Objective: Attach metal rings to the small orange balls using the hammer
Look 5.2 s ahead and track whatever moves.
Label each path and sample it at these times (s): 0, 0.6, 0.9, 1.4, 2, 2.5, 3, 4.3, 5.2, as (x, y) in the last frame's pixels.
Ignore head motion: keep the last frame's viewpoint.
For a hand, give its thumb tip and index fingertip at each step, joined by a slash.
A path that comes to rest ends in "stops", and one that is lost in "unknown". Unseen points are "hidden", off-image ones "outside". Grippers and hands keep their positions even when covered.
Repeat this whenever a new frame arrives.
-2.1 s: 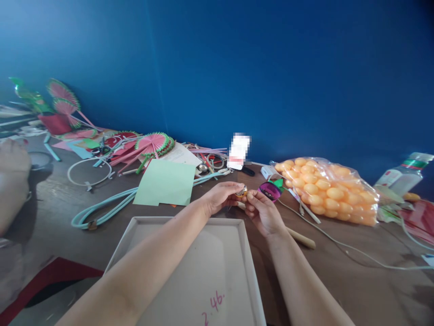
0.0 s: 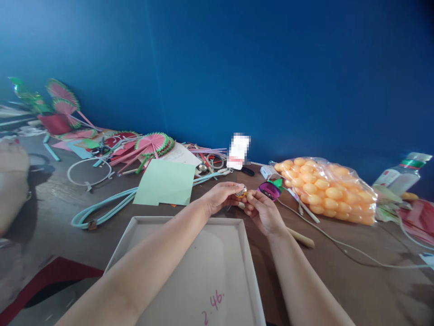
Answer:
small orange ball with metal ring: (242, 193) (243, 193) (243, 193) (243, 194) (243, 194) (243, 194) (244, 194) (222, 180) (228, 180)
wooden-handled hammer: (293, 234) (293, 234) (293, 234) (293, 234) (293, 234) (293, 234) (293, 234) (249, 203) (253, 187)
left hand: (245, 186)/(247, 190) (246, 185)/(247, 190) (246, 186)/(247, 190) (247, 187)/(248, 192) (247, 187)/(247, 193) (248, 187)/(248, 194) (249, 189)/(249, 193) (221, 169)/(223, 175) (225, 171)/(228, 174)
right hand: (249, 195)/(248, 197) (249, 195)/(248, 197) (248, 195)/(248, 197) (248, 196)/(248, 197) (248, 197)/(248, 198) (247, 196)/(248, 198) (246, 196)/(249, 196) (254, 203)/(252, 203) (257, 193)/(257, 195)

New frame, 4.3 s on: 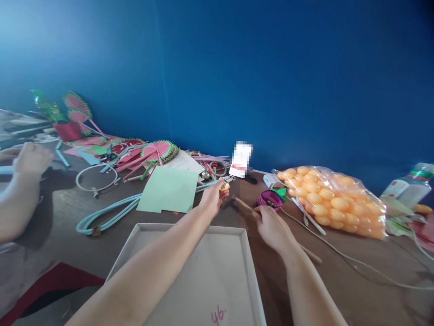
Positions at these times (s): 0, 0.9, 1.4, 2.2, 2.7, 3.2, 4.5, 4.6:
wooden-handled hammer: (252, 212) (256, 196) (254, 197) (259, 198) (253, 200) (258, 197) (252, 199) (256, 196)
left hand: (224, 177)/(226, 183) (228, 179)/(230, 183) (227, 179)/(231, 182) (227, 177)/(234, 175) (226, 177)/(230, 177) stops
right hand: (256, 213)/(255, 213) (260, 202)/(260, 204) (260, 202)/(260, 201) (263, 205)/(263, 202) (259, 205)/(258, 202) stops

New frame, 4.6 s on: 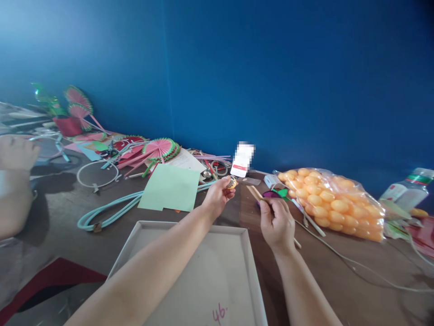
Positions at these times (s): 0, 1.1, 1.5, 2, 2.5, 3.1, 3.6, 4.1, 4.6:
small orange ball with metal ring: (233, 184) (232, 183) (229, 184) (220, 184) (225, 184) (228, 187) stops
wooden-handled hammer: (258, 197) (257, 197) (257, 197) (252, 211) (248, 216) (263, 226) stops
left hand: (230, 176)/(232, 179) (228, 175)/(233, 180) (225, 176)/(229, 180) (217, 174)/(220, 179) (224, 174)/(225, 181) (229, 178)/(230, 183) stops
right hand: (263, 204)/(262, 202) (262, 204)/(262, 202) (262, 203)/(262, 202) (255, 211)/(257, 212) (254, 215)/(256, 217) (272, 199)/(270, 199) (271, 200)/(269, 201) (270, 199)/(269, 200) (275, 195)/(275, 195)

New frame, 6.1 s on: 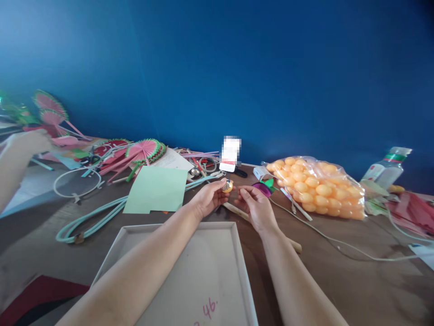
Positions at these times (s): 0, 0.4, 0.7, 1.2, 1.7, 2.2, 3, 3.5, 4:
left hand: (225, 180)/(233, 183) (227, 182)/(233, 180) (230, 184)/(232, 179) (234, 186)/(235, 182) stops

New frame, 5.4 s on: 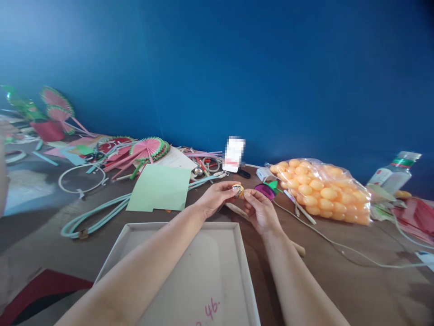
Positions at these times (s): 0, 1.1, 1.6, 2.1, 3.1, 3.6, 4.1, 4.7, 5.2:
small orange ball with metal ring: (239, 191) (237, 192) (238, 191) (238, 191) (223, 180) (223, 182) (226, 184) stops
wooden-handled hammer: (243, 214) (243, 214) (243, 214) (243, 214) (235, 208) (248, 188) (244, 190) (245, 189) (250, 187)
left hand: (240, 189)/(242, 184) (241, 192)/(241, 186) (241, 190)/(242, 185) (241, 191)/(242, 185) (218, 176)/(220, 178) (220, 178)/(222, 178) (225, 178)/(226, 178) stops
right hand: (246, 193)/(246, 194) (242, 195)/(244, 196) (243, 194)/(244, 198) (243, 193)/(244, 199) (239, 210)/(239, 208) (253, 194)/(251, 188) (252, 194)/(250, 184) stops

